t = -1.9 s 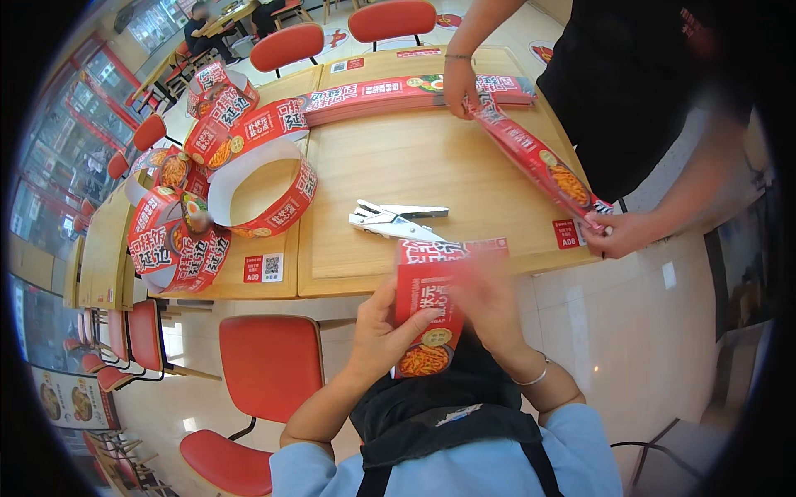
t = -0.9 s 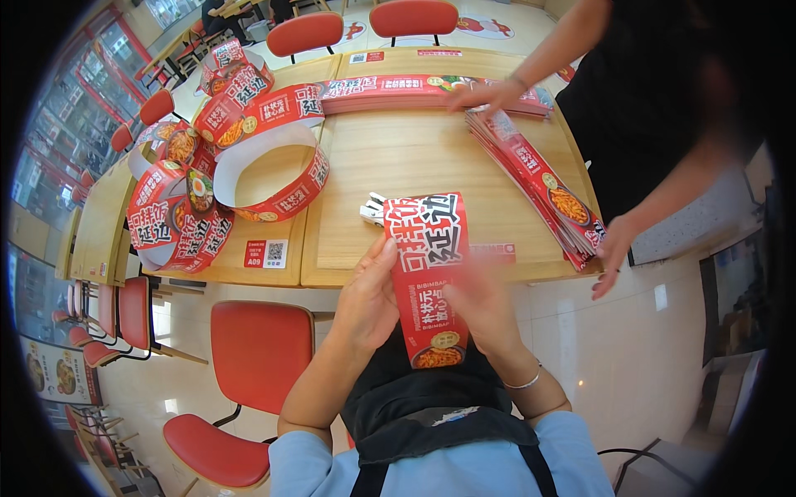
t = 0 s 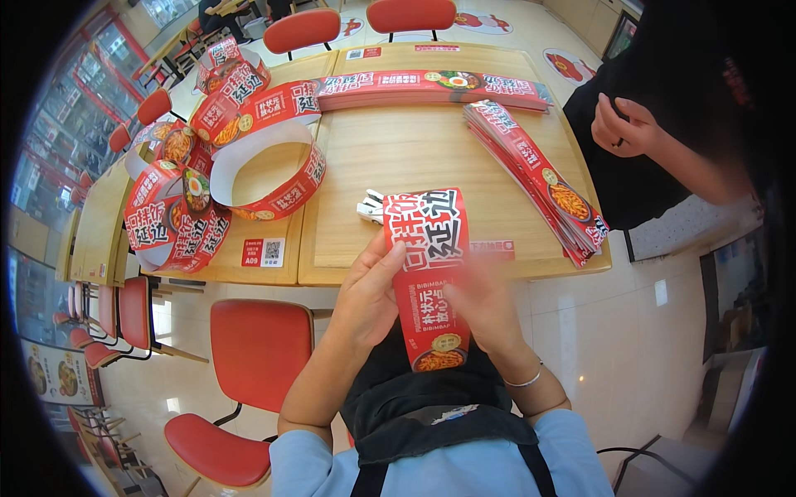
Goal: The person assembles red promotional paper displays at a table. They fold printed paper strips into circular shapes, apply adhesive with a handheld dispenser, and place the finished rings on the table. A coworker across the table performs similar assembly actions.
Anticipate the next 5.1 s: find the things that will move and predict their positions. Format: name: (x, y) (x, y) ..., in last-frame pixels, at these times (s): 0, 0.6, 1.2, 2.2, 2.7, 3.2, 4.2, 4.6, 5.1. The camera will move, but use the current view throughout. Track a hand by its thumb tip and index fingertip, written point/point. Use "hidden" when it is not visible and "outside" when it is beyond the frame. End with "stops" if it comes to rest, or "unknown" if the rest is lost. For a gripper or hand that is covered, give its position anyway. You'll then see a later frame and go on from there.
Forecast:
white plier stapler: (372, 207) (372, 207) (372, 207) (372, 207) (372, 207) (403, 194) (417, 322) stops
red printed paper strip: (429, 281) (432, 279) (433, 285) (434, 285) (385, 294) (341, 311) (365, 305) (365, 303) (374, 305)
left hand: (398, 242)/(416, 216) (414, 274)/(410, 227) (415, 273)/(415, 233) (418, 270)/(429, 256) (364, 279)/(369, 268) (321, 289)/(328, 282) (359, 296)/(357, 290) (359, 299)/(356, 294) (366, 302)/(363, 294)
right hand: (446, 289)/(440, 254) (450, 283)/(446, 253) (454, 271)/(448, 254) (450, 266)/(446, 252) (452, 237)/(459, 219) (428, 240)/(437, 219) (445, 341)/(435, 298) stops

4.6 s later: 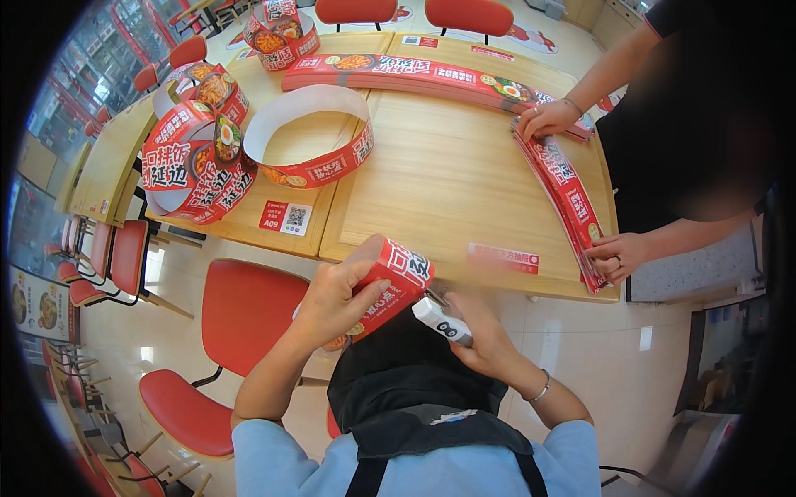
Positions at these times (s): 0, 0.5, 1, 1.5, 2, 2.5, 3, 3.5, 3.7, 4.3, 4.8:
white plier stapler: (443, 319) (440, 321) (439, 316) (436, 315) (440, 312) (446, 300) (494, 312) (390, 226) (359, 195) (378, 203) (378, 203)
red printed paper strip: (383, 290) (391, 293) (401, 295) (402, 290) (405, 290) (408, 285) (378, 177) (487, 172) stops
red printed paper strip: hidden hidden hidden hidden hidden hidden hidden hidden hidden (381, 73) (403, 57)
left hand: (388, 285)/(384, 278) (394, 288)/(391, 280) (403, 290)/(400, 281) (404, 288)/(402, 275) (407, 290)/(404, 278) (414, 288)/(410, 270) (435, 152)/(448, 121) (393, 134)/(385, 106) (321, 195)/(313, 177) (332, 213)/(325, 204) (329, 213)/(324, 205)
right hand: (454, 342)/(453, 295) (452, 340)/(454, 292) (447, 334)/(452, 295) (448, 327)/(456, 294) (449, 323)/(455, 298) (457, 312)/(465, 286) (491, 328)/(503, 288) (412, 253)/(415, 215) (372, 224)/(380, 184) (403, 90)/(416, 71) (402, 71)/(417, 47)

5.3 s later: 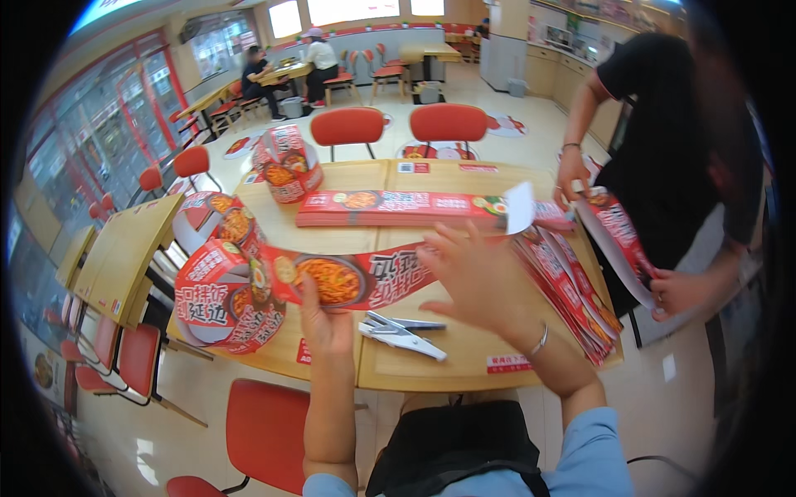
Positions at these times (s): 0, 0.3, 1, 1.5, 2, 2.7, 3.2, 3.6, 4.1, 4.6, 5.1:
red printed paper strip: (386, 273) (421, 326) outside (362, 470) outside outside (421, 462) (463, 453) (444, 429) (457, 433) (476, 436)
left hand: (310, 279)/(312, 260) (316, 348)/(331, 322) (304, 437)/(314, 437) (326, 466)/(336, 471) (322, 489)/outside (327, 494)/(329, 488) (385, 467)/(374, 452) (440, 474)/(445, 438) (437, 444)/(436, 435) (444, 434)/(457, 432) (442, 426)/(464, 411)
right hand: (432, 303)/(435, 263) (490, 323)/(477, 316) (448, 418)/(430, 436) (440, 397)/(431, 399) (391, 447)/(377, 469) (398, 412)/(392, 416) (455, 439)/(451, 430) (468, 447)/(461, 440) (479, 449)/(477, 434) (486, 472)/(487, 466) (504, 447)/(511, 452)

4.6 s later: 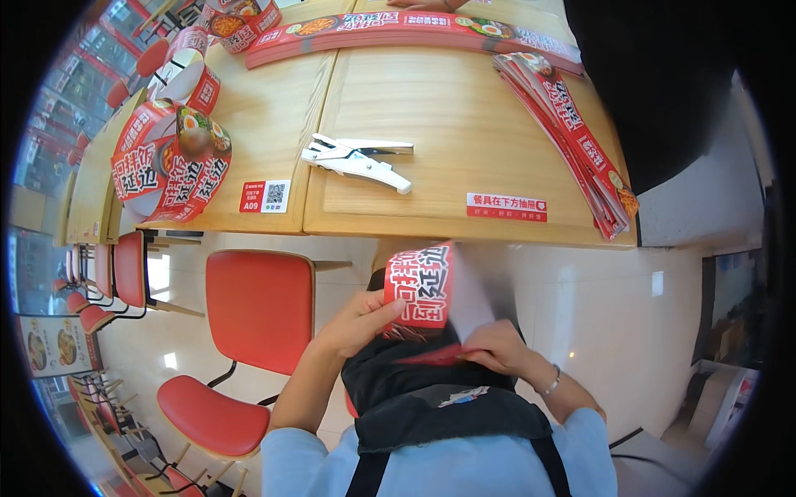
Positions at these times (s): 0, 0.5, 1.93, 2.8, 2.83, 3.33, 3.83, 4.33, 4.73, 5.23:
white plier stapler: (357, 162) (357, 162) (357, 162) (357, 145) (362, 143) (446, 269) (439, 294) (424, 298) (420, 297) (419, 294)
red printed paper strip: (423, 298) (442, 302) (436, 278) (345, 279) (342, 278) (359, 265) (366, 269) (375, 267) (379, 271) (381, 266)
left hand: (404, 299)/(422, 296) (392, 287)/(424, 267) (432, 284)/(427, 245) (326, 271)/(333, 263) (321, 272)/(328, 264) (347, 250)/(352, 239) (357, 271)/(357, 261) (368, 276)/(368, 262) stops
right hand: (461, 353)/(463, 346) (481, 323)/(491, 331) (461, 277)/(464, 278) (381, 174)/(386, 138) (383, 172)/(389, 137) (457, 305)/(444, 265) (456, 315)/(442, 266) (443, 315)/(431, 267) (430, 311)/(430, 270) (436, 303)/(437, 268)

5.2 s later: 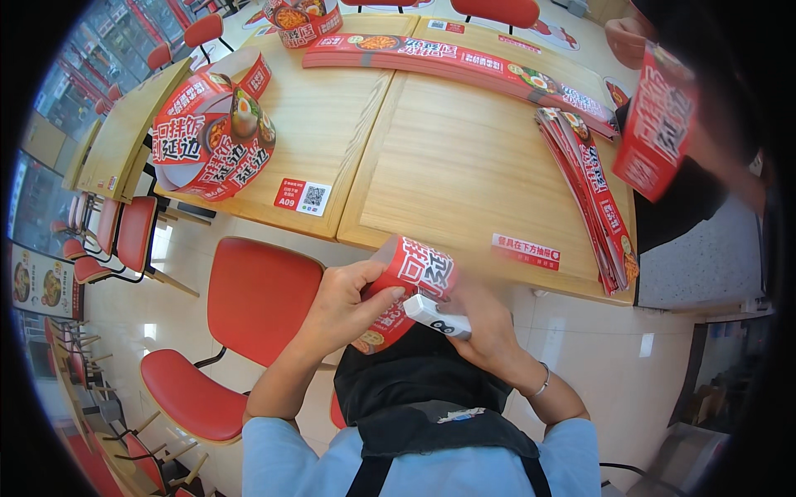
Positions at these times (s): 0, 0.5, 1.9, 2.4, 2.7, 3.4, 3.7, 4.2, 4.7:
white plier stapler: (438, 317) (437, 314) (476, 243) (407, 183) stops
red printed paper strip: (404, 286) (406, 284) (355, 266) (496, 136) (506, 162) stops
red printed paper strip: hidden hidden hidden hidden hidden outside outside (408, 7) (228, 93)
left hand: (400, 293)/(400, 279) (402, 288)/(401, 274) (352, 242)/(357, 223) (548, 156)/(553, 148) (501, 211)/(504, 177) (377, 213)/(376, 198) (372, 219)/(371, 204) (376, 217)/(375, 199) (234, 154)/(299, 110)
right hand: (448, 328)/(457, 296) (448, 323)/(457, 295) (486, 258)/(484, 218) (428, 313)/(433, 304) (445, 204)/(438, 184) (408, 48)/(419, 37) (444, 66)/(454, 54) (467, 51)/(472, 47) (386, 159)/(343, 131)

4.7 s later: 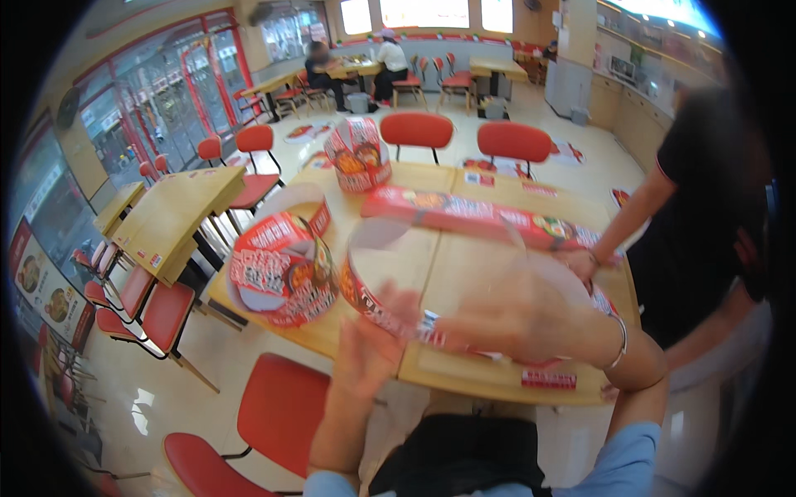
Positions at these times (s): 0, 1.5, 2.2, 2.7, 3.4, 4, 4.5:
red printed paper strip: (404, 311) (479, 482) (462, 462) (492, 469) (494, 422) stops
left hand: (346, 317)/(389, 283) (471, 453)/(466, 452) (398, 462)/(395, 456) (468, 458)/(477, 420) (473, 432)/(478, 413) (476, 411)/(482, 392) (488, 418)/(483, 390)
right hand: (468, 337)/(446, 322) (485, 452)/(480, 414) (504, 437)/(501, 433) (489, 464)/(488, 453) (498, 428)/(499, 424) (497, 421)/(498, 413) (499, 418)/(498, 407)

